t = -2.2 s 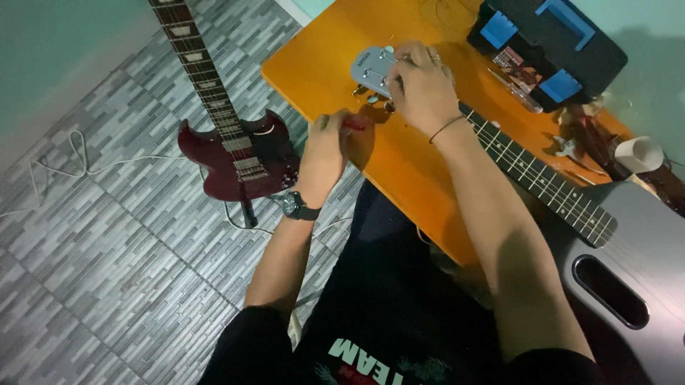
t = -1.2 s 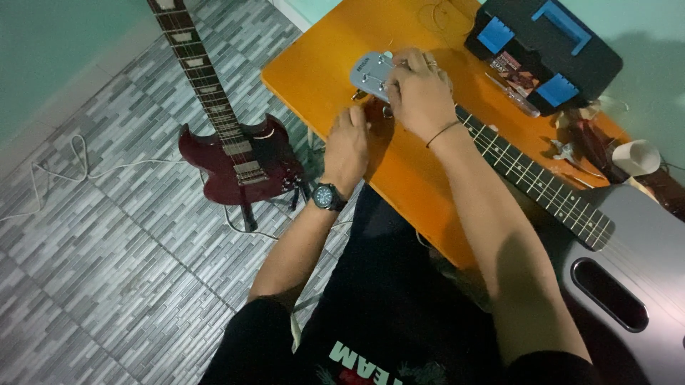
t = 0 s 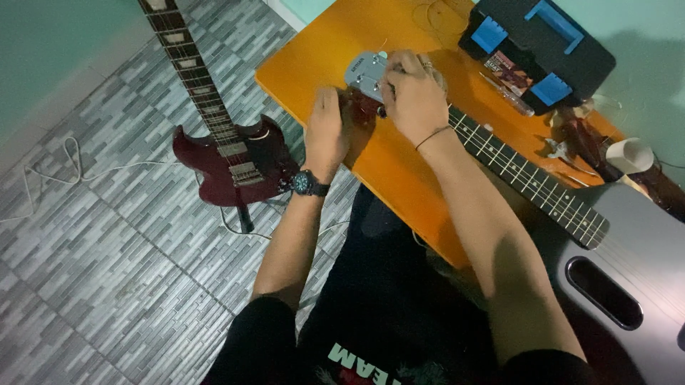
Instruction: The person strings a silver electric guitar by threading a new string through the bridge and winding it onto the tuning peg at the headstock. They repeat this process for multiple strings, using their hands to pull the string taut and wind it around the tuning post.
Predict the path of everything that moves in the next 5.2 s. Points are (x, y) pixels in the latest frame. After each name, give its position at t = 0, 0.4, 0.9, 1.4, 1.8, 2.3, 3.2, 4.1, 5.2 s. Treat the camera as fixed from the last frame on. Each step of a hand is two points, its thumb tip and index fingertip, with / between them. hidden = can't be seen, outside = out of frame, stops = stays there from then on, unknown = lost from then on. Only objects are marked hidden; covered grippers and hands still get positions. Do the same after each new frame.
silver guitar: (597, 235) (596, 234) (597, 235) (597, 233) (598, 234) (599, 234) (599, 233) (613, 236) (631, 241)
red string winder: (361, 103) (370, 106) (366, 104) (360, 103) (368, 104) (359, 101) (360, 99) (368, 95) (384, 82)
left hand: (337, 116)/(340, 106) (362, 125)/(369, 116) (385, 123)/(367, 133) (360, 115)/(345, 105) (384, 134)/(370, 123) (338, 111)/(337, 99) (348, 110)/(347, 103) (367, 113)/(364, 110) (353, 89)/(363, 84)
right hand: (384, 86)/(387, 87) (383, 87)/(388, 86) (384, 86)/(383, 86) (389, 87)/(385, 88) (413, 67)/(393, 66) (430, 59)/(410, 55) (407, 112)/(415, 69) (423, 105)/(428, 74) (447, 97)/(456, 61)

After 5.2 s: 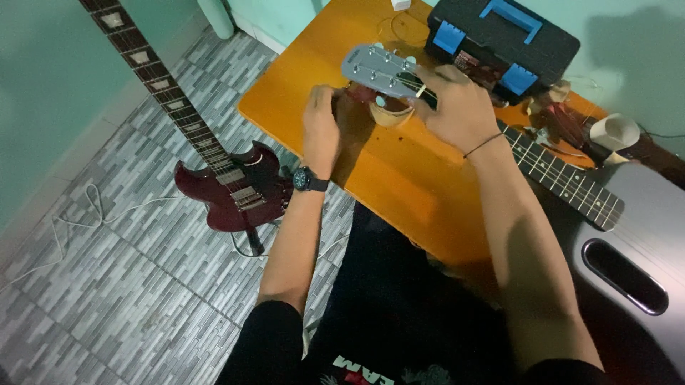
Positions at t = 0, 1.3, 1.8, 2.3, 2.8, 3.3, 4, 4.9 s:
red string winder: (356, 94) (379, 151) (413, 160) (459, 141) (454, 147) (463, 142) (456, 147) (456, 147)
bronze guitar string: hidden hidden hidden hidden hidden hidden (573, 269) (632, 369)
left hand: (328, 104)/(336, 99) (379, 155)/(387, 153) (421, 161)/(424, 156) (449, 157)/(461, 142) (458, 155)/(461, 142) (457, 135)/(441, 144) (570, 274)/(576, 243) (625, 353)/(658, 340)
right hand: (412, 100)/(416, 65) (414, 100)/(416, 65) (450, 97)/(441, 75) (468, 109)/(465, 77) (536, 180)/(538, 161) (596, 86)/(620, 77) (612, 287)/(612, 280) (650, 380)/(659, 375)

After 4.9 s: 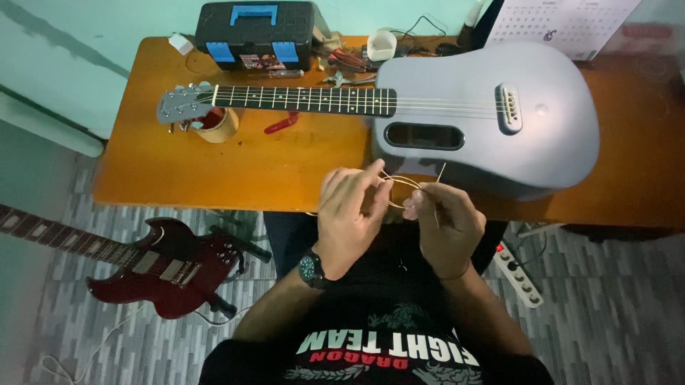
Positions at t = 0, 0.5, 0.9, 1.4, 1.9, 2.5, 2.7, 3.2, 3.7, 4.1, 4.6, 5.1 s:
bronze guitar string: (400, 192) (401, 205) (388, 212) (395, 199) (396, 183) (400, 192) (396, 191) (397, 195) (394, 192) (380, 190) (423, 275) (411, 180)
left hand: (390, 185)/(384, 163) (388, 212)/(390, 207) (383, 192)/(383, 194) (378, 175)/(379, 186) (378, 173)/(374, 163) (390, 205)/(386, 161) (397, 206)/(392, 172) (384, 205)/(386, 188) (385, 193)/(384, 189) (364, 179)/(361, 179) (349, 183)/(354, 184) (205, 190)/(207, 188)
right hand: (420, 192)/(422, 185) (411, 194)/(414, 192) (400, 206)/(412, 191) (410, 197)/(408, 196) (410, 193)/(410, 198) (426, 187)/(421, 186) (431, 185)/(425, 181) (427, 188)/(423, 183) (435, 186)/(429, 183) (433, 183)/(422, 186) (498, 183)/(501, 169) (612, 158)/(611, 158)

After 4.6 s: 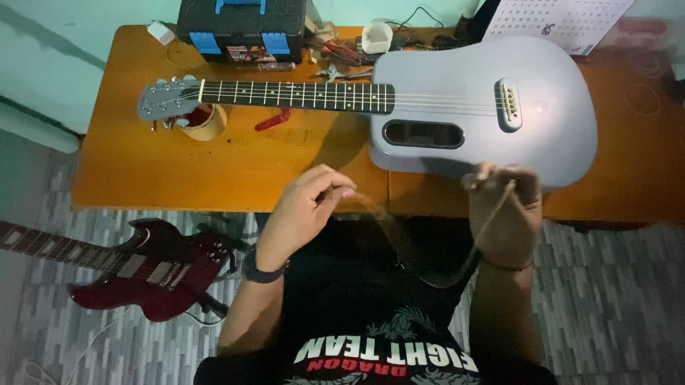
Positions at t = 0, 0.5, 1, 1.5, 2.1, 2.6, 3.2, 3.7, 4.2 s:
bronze guitar string: (428, 280) (414, 183) (325, 243) (349, 211) (297, 245) (314, 229) (332, 227) stops
left hand: (350, 186)/(355, 187) (196, 197)/(198, 194) (312, 183)/(324, 169) (354, 150)/(350, 152) (336, 100)/(339, 109) (339, 49)/(341, 53) (338, 51)/(338, 57) (348, 62)/(351, 62) (402, 94)/(408, 86)
right hand: (502, 184)/(506, 170) (615, 158)/(615, 158) (410, 133)/(416, 101) (362, 162)/(361, 167) (391, 26)/(384, 32) (376, 34)/(387, 41) (370, 37)/(385, 38) (387, 30)/(385, 23) (414, 102)/(408, 113)

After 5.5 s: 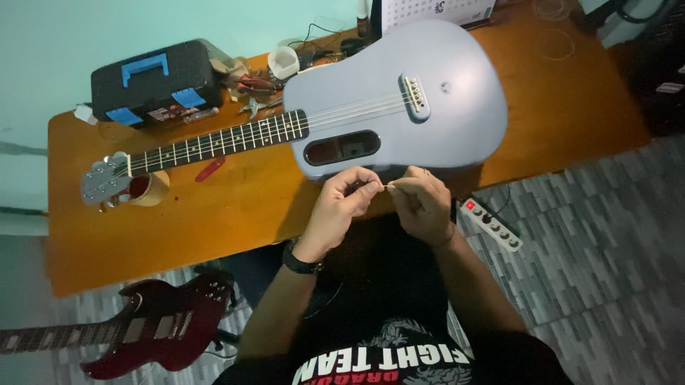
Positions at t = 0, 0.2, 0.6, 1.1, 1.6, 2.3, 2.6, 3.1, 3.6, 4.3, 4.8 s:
bronze guitar string: (334, 294) (340, 291) (361, 211) (362, 214) (356, 222) (354, 229) (353, 232) hidden hidden hidden hidden
small bridge pin: (391, 187) (411, 154) (446, 99) (447, 100) (439, 96) (427, 101) (425, 103) (421, 105) (418, 103) hidden hidden
left hand: (376, 183)/(380, 186) (378, 160)/(381, 163) (403, 108)/(402, 108) (407, 103)/(408, 102) (418, 103)/(421, 104) (413, 102)/(424, 103) (414, 103)/(422, 104) (413, 100)/(419, 106) stops
right hand: (390, 184)/(391, 187) (420, 157)/(410, 138) (448, 100)/(443, 100) (444, 105)/(443, 100) (438, 100)/(432, 96) (430, 100)/(426, 98) stops

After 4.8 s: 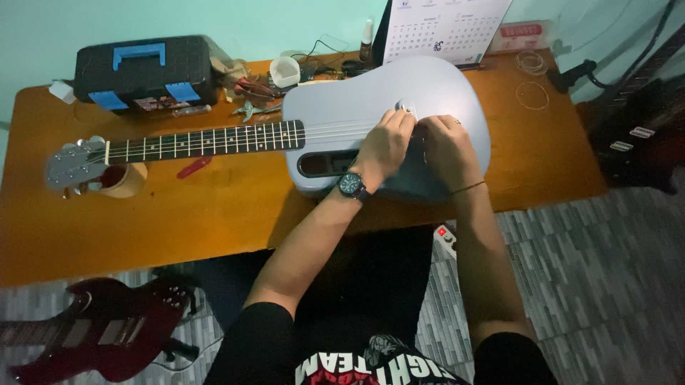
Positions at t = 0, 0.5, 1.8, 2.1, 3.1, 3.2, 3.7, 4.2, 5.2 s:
silver guitar: (300, 134) (300, 134) (300, 134) (300, 134) (300, 134) (300, 134) (307, 134) (365, 135) (370, 136)
bronze guitar string: hidden hidden (335, 182) (333, 196) (222, 200) (216, 180) (236, 168) (275, 176) (281, 181)
tan cylindrical cup: (124, 181) (124, 181) (124, 181) (124, 181) (124, 181) (124, 181) (138, 178) (194, 185) (201, 190)
small bridge pin: hidden hidden (409, 132) (408, 136) (397, 143) stops
left hand: (408, 124)/(412, 132) (409, 122)/(409, 128) (312, 216)/(313, 219) (315, 236)/(323, 246) (136, 206)/(91, 205) (139, 197)/(102, 193) (149, 194)/(129, 182) (200, 194)/(193, 190) (209, 200)/(197, 193)
right hand: (422, 128)/(419, 128) (419, 127)/(417, 133) (410, 148)/(413, 131) (408, 148)/(411, 132) (335, 195)/(337, 173) (335, 196)/(336, 175) (337, 191)/(348, 175) (406, 187)/(410, 171) (414, 187)/(418, 171)

